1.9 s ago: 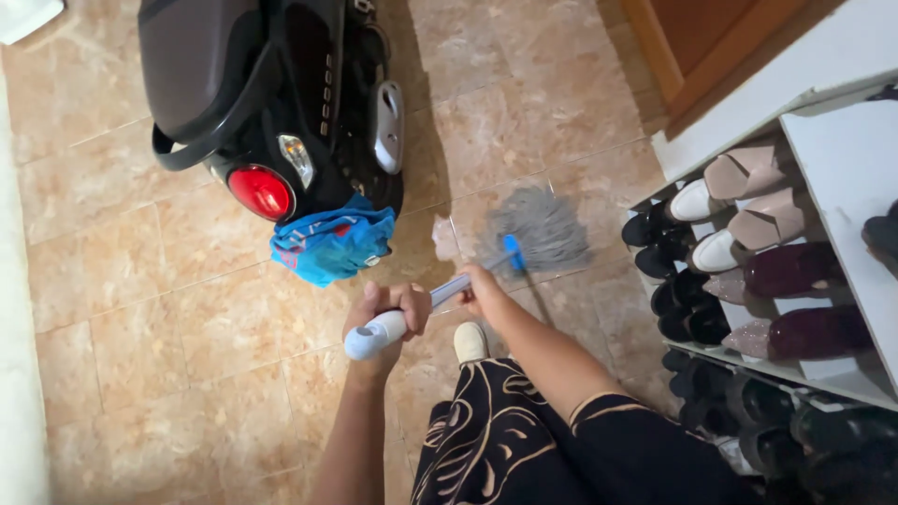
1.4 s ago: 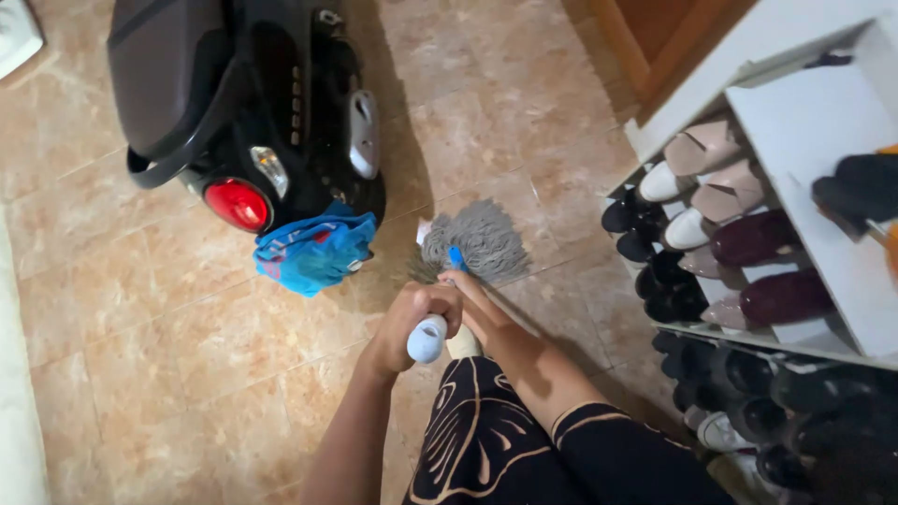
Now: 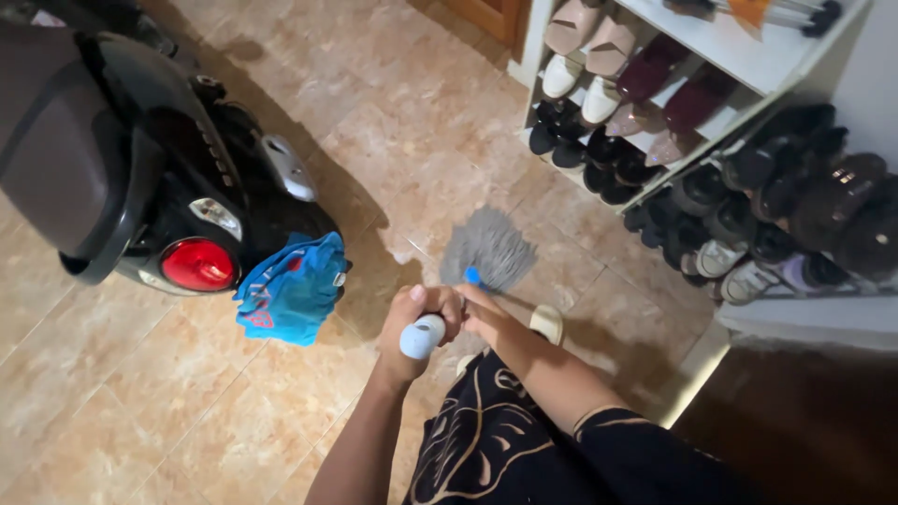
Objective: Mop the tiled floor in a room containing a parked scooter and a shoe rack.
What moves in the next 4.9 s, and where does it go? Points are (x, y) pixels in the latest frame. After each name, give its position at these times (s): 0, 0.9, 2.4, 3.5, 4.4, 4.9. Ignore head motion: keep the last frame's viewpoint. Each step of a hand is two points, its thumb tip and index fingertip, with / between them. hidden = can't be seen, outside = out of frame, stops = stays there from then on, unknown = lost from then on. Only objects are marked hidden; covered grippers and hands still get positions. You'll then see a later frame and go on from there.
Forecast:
grey string mop with white handle: (473, 274) (599, 249) (691, 296) (659, 373) (755, 382) (696, 407)
left hand: (415, 286)/(449, 332) (544, 282)/(556, 320) (700, 345)/(684, 372) (681, 360)/(643, 403) (783, 438)/(740, 453) (745, 361)/(694, 407)
right hand: (458, 285)/(460, 290) (559, 259)/(562, 264) (626, 296)/(631, 301) (598, 345)/(600, 350) (673, 373)/(678, 370) (613, 362)/(614, 366)

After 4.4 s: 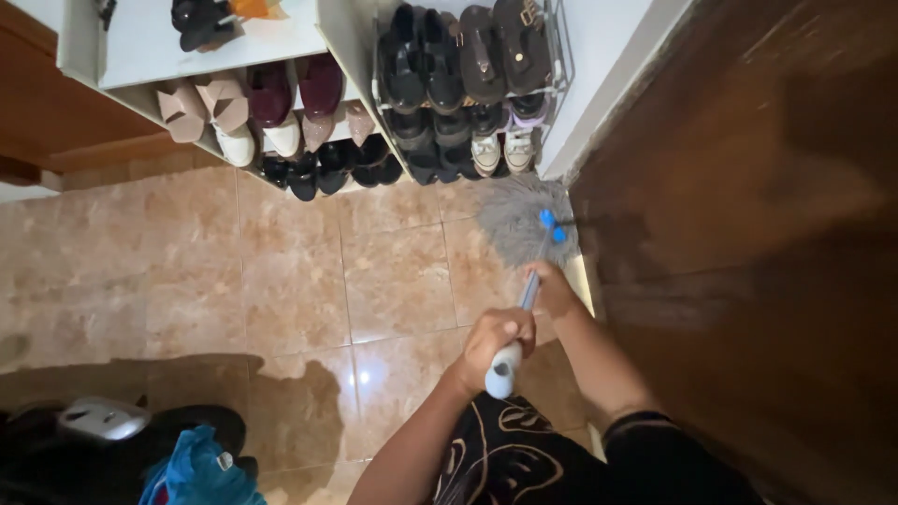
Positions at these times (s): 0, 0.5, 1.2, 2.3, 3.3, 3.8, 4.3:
grey string mop with white handle: (542, 248) (529, 304) (419, 268) (322, 306) (212, 403) outside outside
left hand: (508, 321)/(518, 347) (414, 307)/(442, 360) (358, 366)/(408, 382) (232, 478)/(292, 463) outside outside outside
right hand: (527, 275)/(529, 270) (493, 306)/(495, 308) (424, 292)/(429, 292) (359, 306)/(361, 312) (284, 378)/(290, 381) (211, 478)/(221, 474) (200, 483)/(209, 482)

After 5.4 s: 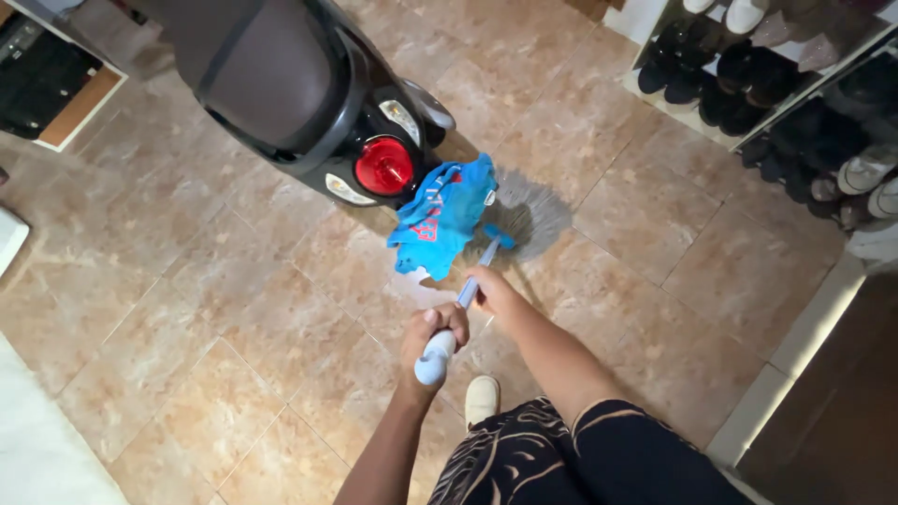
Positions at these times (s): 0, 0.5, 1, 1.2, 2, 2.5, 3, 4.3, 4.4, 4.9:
grey string mop with white handle: (491, 251) (454, 272) (566, 250) (593, 257) (620, 344) (721, 325) (790, 374) (889, 430) (886, 441) (796, 471)
left hand: (429, 312)/(456, 345) (438, 300)/(468, 331) (556, 295)/(547, 324) (592, 297)/(585, 331) (644, 330)/(613, 376) (782, 385)/(736, 403) outside/(862, 492) outside outside outside
right hand: (465, 270)/(468, 275) (472, 268)/(472, 276) (552, 255)/(550, 259) (568, 262)/(566, 265) (586, 325)/(580, 323) (648, 323)/(644, 329) (709, 353)/(701, 363) (772, 389)/(768, 388) (771, 397)/(767, 395) (705, 414)/(703, 416)

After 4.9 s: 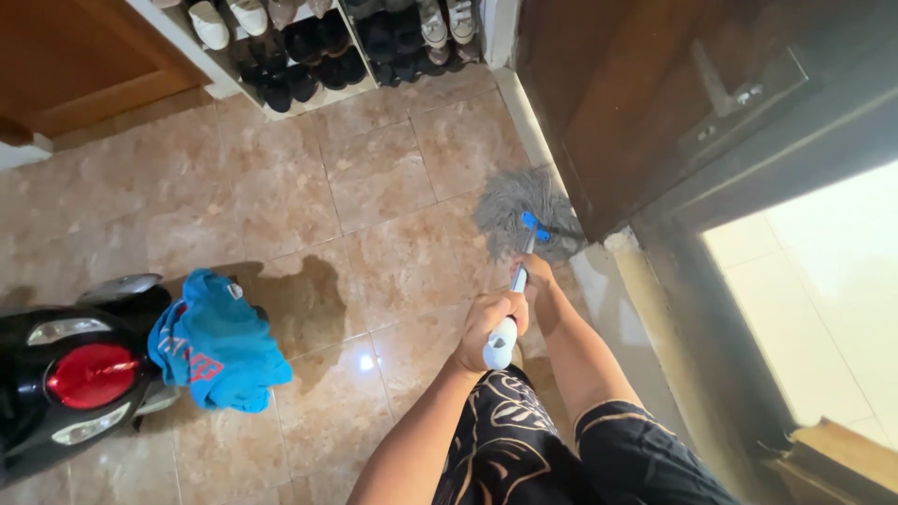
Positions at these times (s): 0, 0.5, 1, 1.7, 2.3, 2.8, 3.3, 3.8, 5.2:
grey string mop with white handle: (530, 241) (527, 312) (528, 358) (520, 361) (549, 351) (550, 365) (555, 380) (557, 376) (413, 468)
left hand: (504, 303)/(512, 330) (496, 408)/(502, 434) (510, 440)/(512, 465) (520, 416)/(522, 458) (589, 416)/(596, 459) (599, 436)/(602, 480) (608, 460)/(609, 500) (579, 462)/(593, 503) outside
right hand: (514, 256)/(515, 258) (516, 306)/(516, 307) (521, 334)/(523, 339) (513, 353)/(513, 363) (559, 348)/(561, 359) (559, 377)/(562, 373) (574, 392)/(578, 387) (562, 396)/(570, 389) (435, 422)/(438, 432)

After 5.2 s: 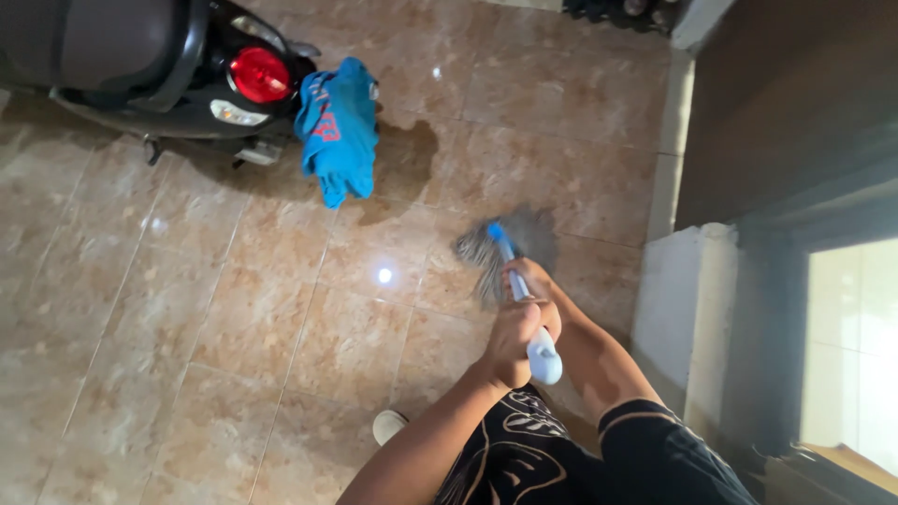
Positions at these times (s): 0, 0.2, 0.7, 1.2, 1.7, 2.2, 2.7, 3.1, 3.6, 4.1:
grey string mop with white handle: (505, 248) (499, 255) (375, 315) (302, 306) (329, 210) (248, 244) (227, 228) (182, 273) (121, 317) (273, 250)
left hand: (544, 326)/(542, 340) (514, 381)/(502, 383) (279, 384)/(317, 417) (191, 375)/(238, 399) (187, 268)/(234, 294) (88, 224)/(145, 263) (81, 299)/(131, 315) outside/(24, 382) outside/(7, 380) (94, 329)/(150, 346)
right hand: (504, 265)/(506, 272) (498, 276)/(500, 280) (404, 314)/(409, 321) (356, 304)/(358, 310) (367, 240)/(369, 242) (311, 262)/(313, 265) (282, 252)/(285, 252) (244, 284)/(248, 288) (190, 357)/(197, 350) (327, 270)/(329, 273)

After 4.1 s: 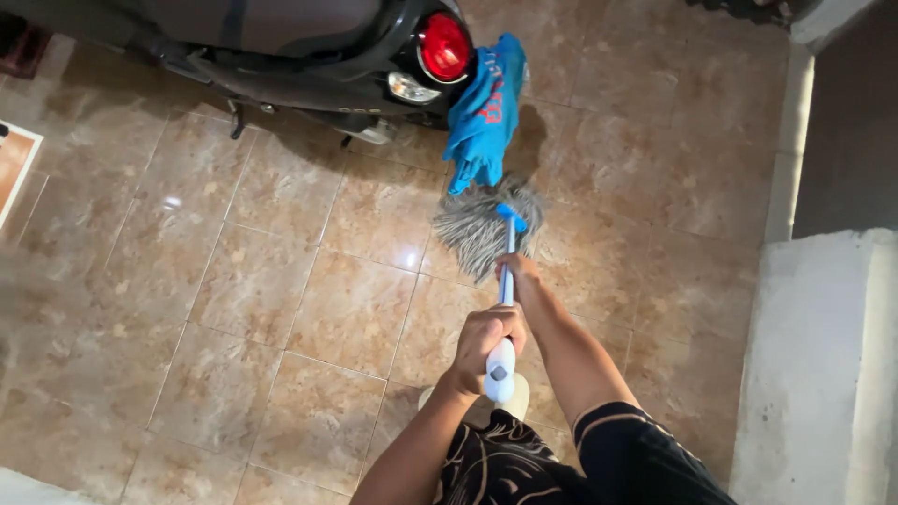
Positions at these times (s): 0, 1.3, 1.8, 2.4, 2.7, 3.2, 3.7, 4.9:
grey string mop with white handle: (511, 238) (699, 256) (776, 326) (797, 495) (780, 467) (740, 405) outside (873, 323)
left hand: (501, 329)/(510, 346) (700, 294)/(689, 329) (801, 347)/(775, 382) (873, 446)/(820, 480) (819, 408)/(777, 450) (795, 457)/(733, 476) (800, 491)/outside outside
right hand: (495, 258)/(498, 262) (640, 266)/(637, 266) (706, 318)/(702, 321) (718, 432)/(717, 437) (685, 396)/(685, 401) (663, 360)/(662, 359) (660, 442)/(661, 447) (749, 301)/(748, 304)

